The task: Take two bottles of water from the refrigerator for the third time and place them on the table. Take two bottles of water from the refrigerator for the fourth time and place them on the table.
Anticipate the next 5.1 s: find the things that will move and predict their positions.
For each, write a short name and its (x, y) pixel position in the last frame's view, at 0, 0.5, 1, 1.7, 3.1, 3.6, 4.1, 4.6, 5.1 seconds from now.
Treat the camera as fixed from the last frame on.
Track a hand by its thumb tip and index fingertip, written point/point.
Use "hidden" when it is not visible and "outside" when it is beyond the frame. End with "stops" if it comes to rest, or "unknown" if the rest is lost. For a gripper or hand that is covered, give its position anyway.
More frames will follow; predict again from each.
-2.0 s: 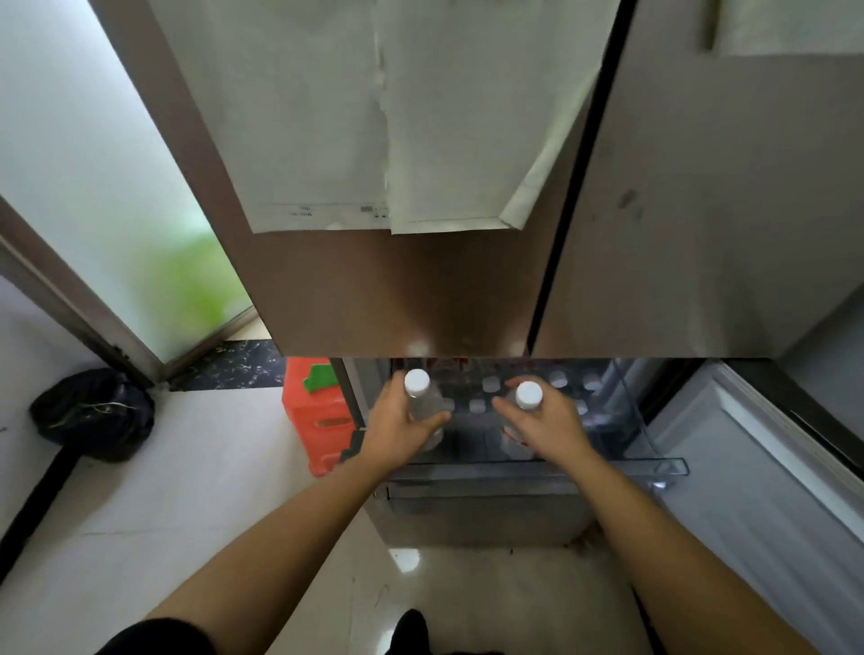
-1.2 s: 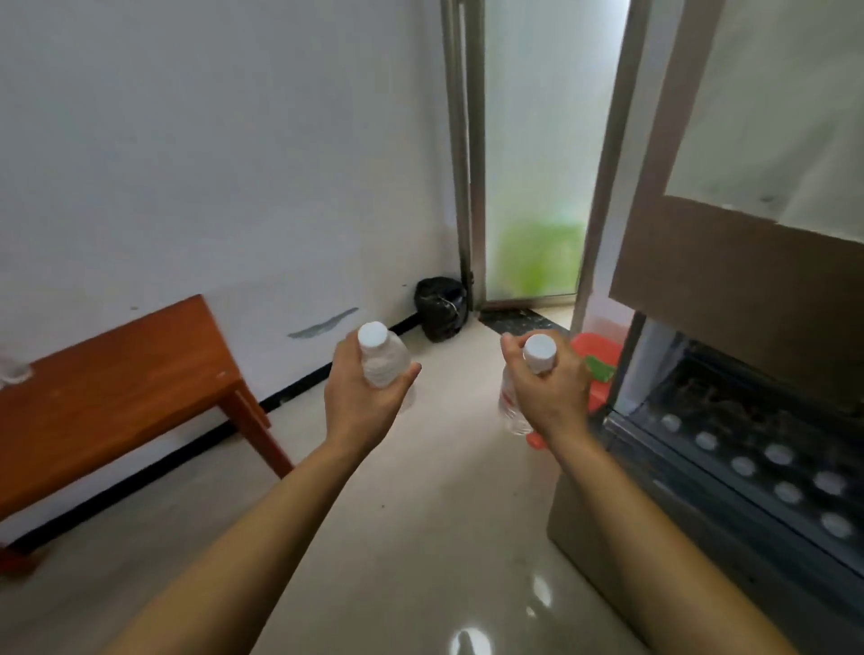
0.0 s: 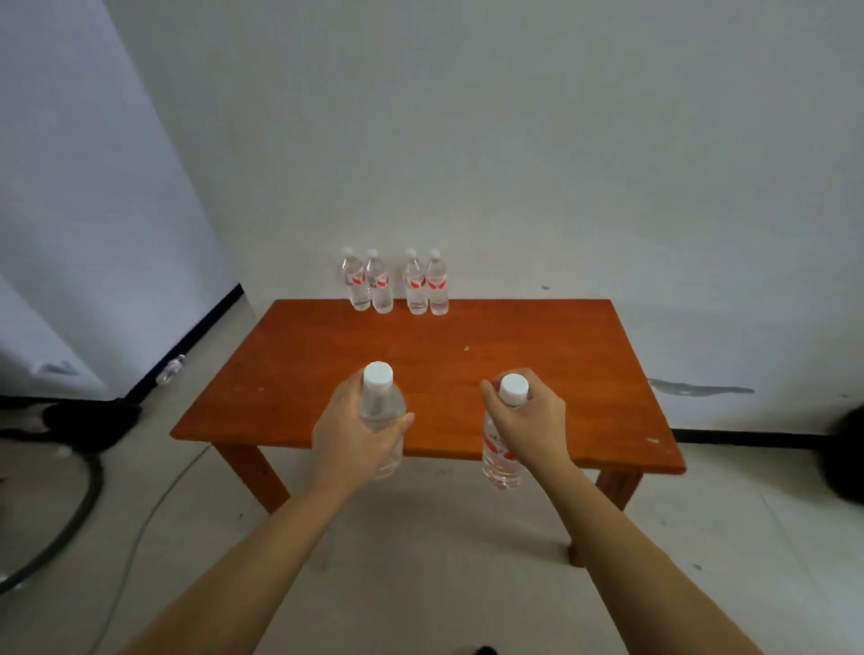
clear water bottle with red label: (381, 416) (397, 311) (440, 257) (466, 272) (463, 279) stops
clear water bottle with red label: (505, 432) (484, 333) (501, 283) (503, 287) hidden (503, 291) stops
left hand: (415, 413)/(379, 377) (420, 298)/(398, 278) (452, 250)/(441, 234) (475, 267)/(465, 253) (495, 208)/(498, 190) (720, 398)/(774, 346) outside unknown
right hand: (483, 386)/(496, 388) (462, 282)/(471, 288) (487, 230)/(490, 243) (488, 245)/(494, 250) (552, 237)/(588, 215) (854, 609)/outside unknown

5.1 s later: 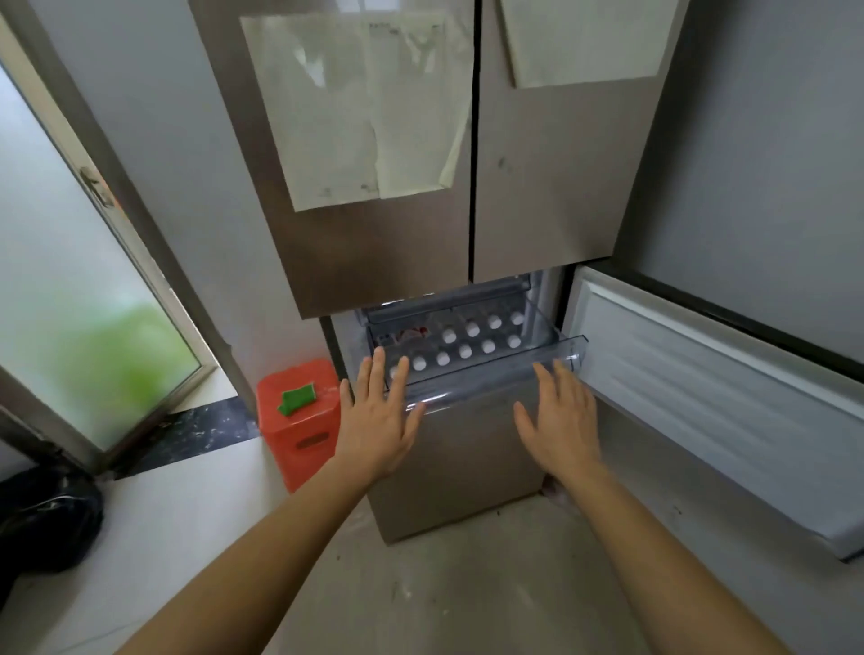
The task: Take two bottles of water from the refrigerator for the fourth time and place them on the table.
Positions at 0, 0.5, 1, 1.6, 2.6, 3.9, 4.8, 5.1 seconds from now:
clear water bottle with red label: hidden hidden hidden hidden (439, 334) outside hidden hidden
clear water bottle with red label: hidden hidden hidden hidden (484, 318) outside hidden hidden
left hand: (423, 399)/(402, 353) (447, 354)/(424, 338) (446, 353)/(430, 353) (442, 340)/(431, 349) (450, 344)/(408, 340) outside unknown
right hand: (519, 404)/(541, 364) (510, 339)/(517, 320) (491, 347)/(495, 347) (473, 336)/(480, 338) (478, 328)/(489, 348) outside unknown

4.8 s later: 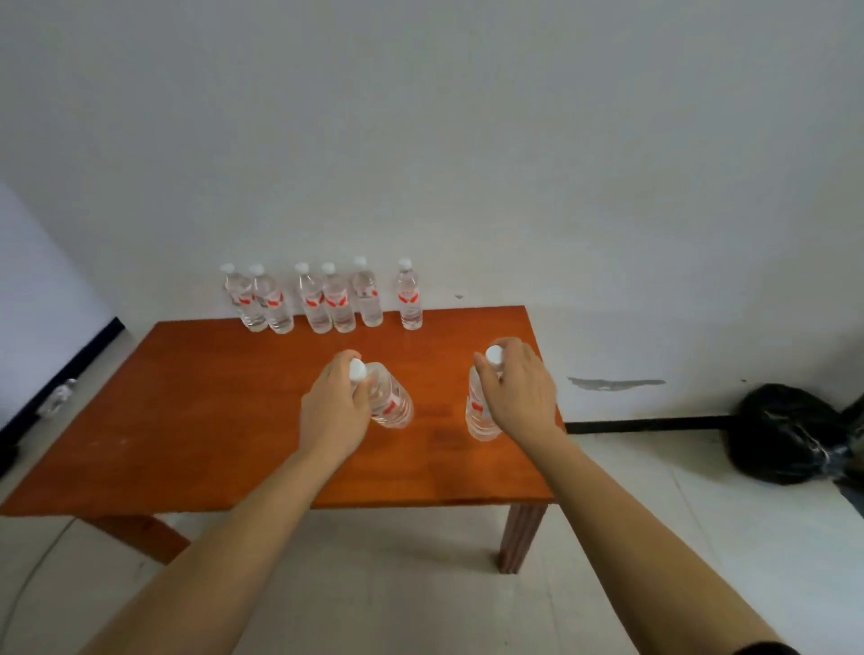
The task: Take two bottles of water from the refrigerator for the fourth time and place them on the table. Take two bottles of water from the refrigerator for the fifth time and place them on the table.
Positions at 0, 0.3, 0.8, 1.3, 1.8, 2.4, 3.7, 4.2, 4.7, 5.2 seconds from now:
clear water bottle with red label: (383, 394) (330, 345) (285, 309) (293, 316) hidden hidden hidden hidden hidden hidden
clear water bottle with red label: (485, 396) (416, 336) (330, 305) (323, 313) stops
left hand: (370, 374)/(358, 353) (316, 319)/(304, 305) (274, 283)/(272, 277) (282, 292)/(286, 278) (286, 253)/(287, 241) (682, 456)/(707, 372) unknown
right hand: (479, 351)/(496, 347) (406, 301)/(422, 300) (320, 276)/(333, 274) (309, 286)/(318, 280) (334, 262)/(354, 248) (799, 653)/outside unknown

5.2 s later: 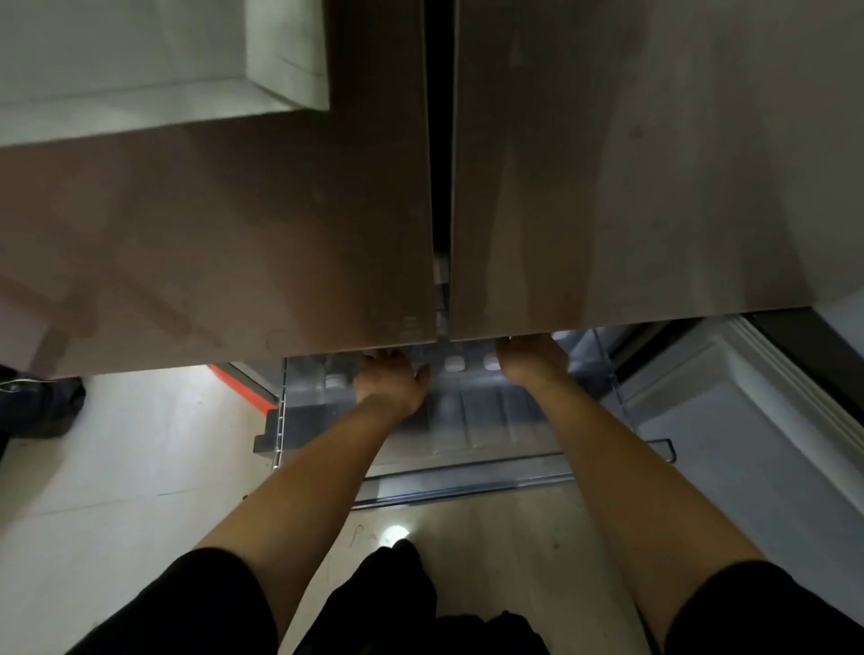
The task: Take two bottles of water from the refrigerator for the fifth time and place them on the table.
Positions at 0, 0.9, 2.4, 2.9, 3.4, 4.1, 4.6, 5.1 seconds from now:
left hand: (426, 364)/(391, 360) (369, 379)/(348, 382) unknown
right hand: (504, 327)/(514, 338) (542, 388)/(567, 380) unknown

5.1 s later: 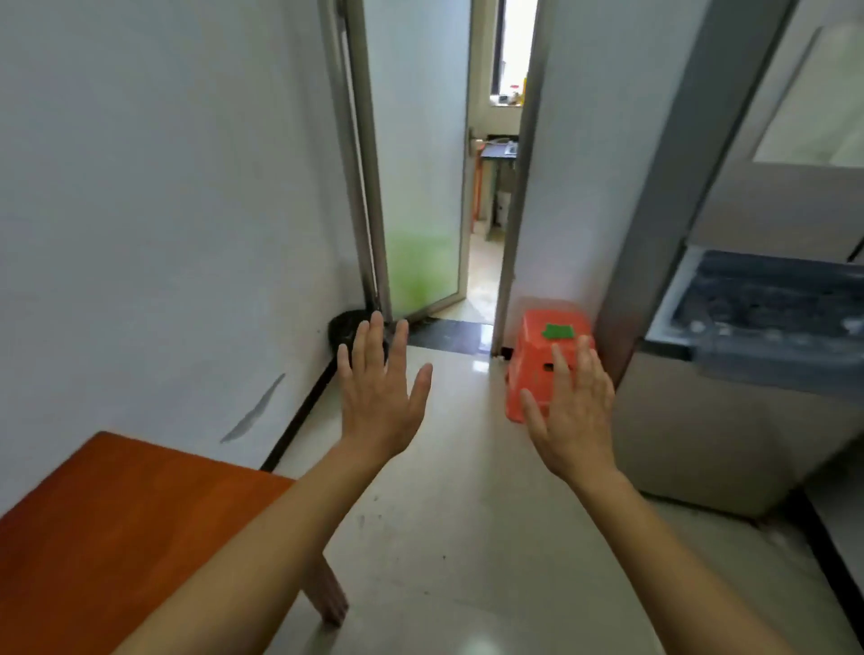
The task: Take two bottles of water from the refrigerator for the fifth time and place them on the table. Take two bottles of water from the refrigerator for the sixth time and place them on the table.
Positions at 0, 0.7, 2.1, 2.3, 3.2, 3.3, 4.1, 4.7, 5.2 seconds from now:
clear water bottle with red label: hidden hidden hidden hidden (726, 321) (729, 321) (779, 312) (784, 286) (785, 279)
clear water bottle with red label: hidden hidden hidden hidden (770, 324) (771, 324) (826, 313) (842, 296) (837, 269)
left hand: (424, 366)/(400, 328) (730, 303)/(716, 267) (763, 317)/(734, 303) (754, 326)/(728, 313) (745, 345)/(733, 344) (743, 348)/(739, 344) (790, 305)/(771, 302) (800, 280)/(786, 277) (788, 268)/(771, 262)
right hand: (527, 391)/(559, 346) (786, 353)/(840, 324) (805, 321)/(804, 324) (792, 325)/(785, 324) (774, 350)/(757, 341) (773, 350)/(755, 338) (820, 300)/(823, 299) (833, 282)/(831, 284) (837, 258)/(824, 254)

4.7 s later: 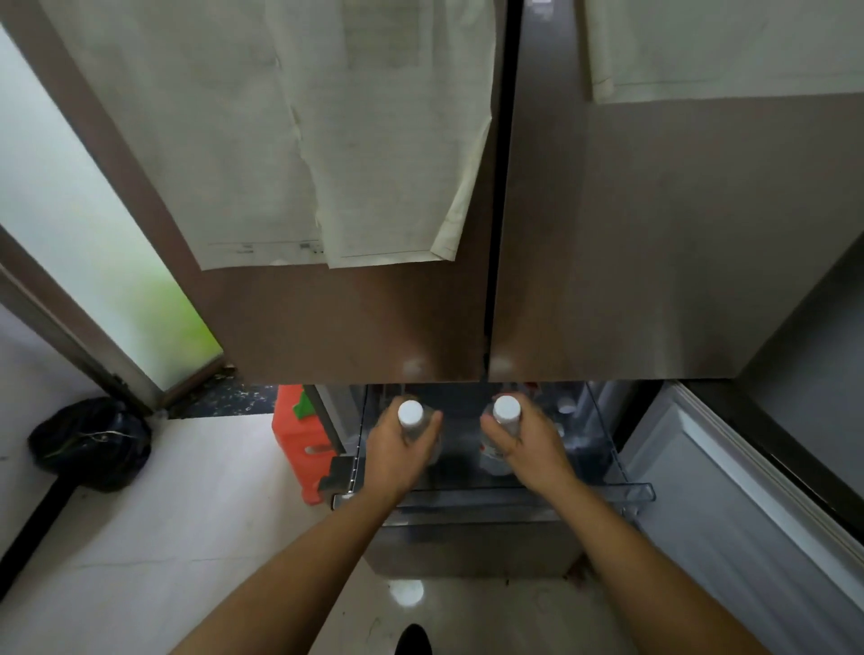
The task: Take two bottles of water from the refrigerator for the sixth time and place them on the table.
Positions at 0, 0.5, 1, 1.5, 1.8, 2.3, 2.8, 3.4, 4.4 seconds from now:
clear water bottle with red label: (417, 432) (205, 605) hidden hidden hidden hidden hidden hidden hidden
clear water bottle with red label: (499, 435) (365, 509) hidden hidden hidden hidden hidden hidden hidden
left hand: (439, 419)/(425, 410) (214, 574)/(176, 566) unknown
right hand: (483, 416)/(493, 408) (348, 498)/(353, 468) unknown

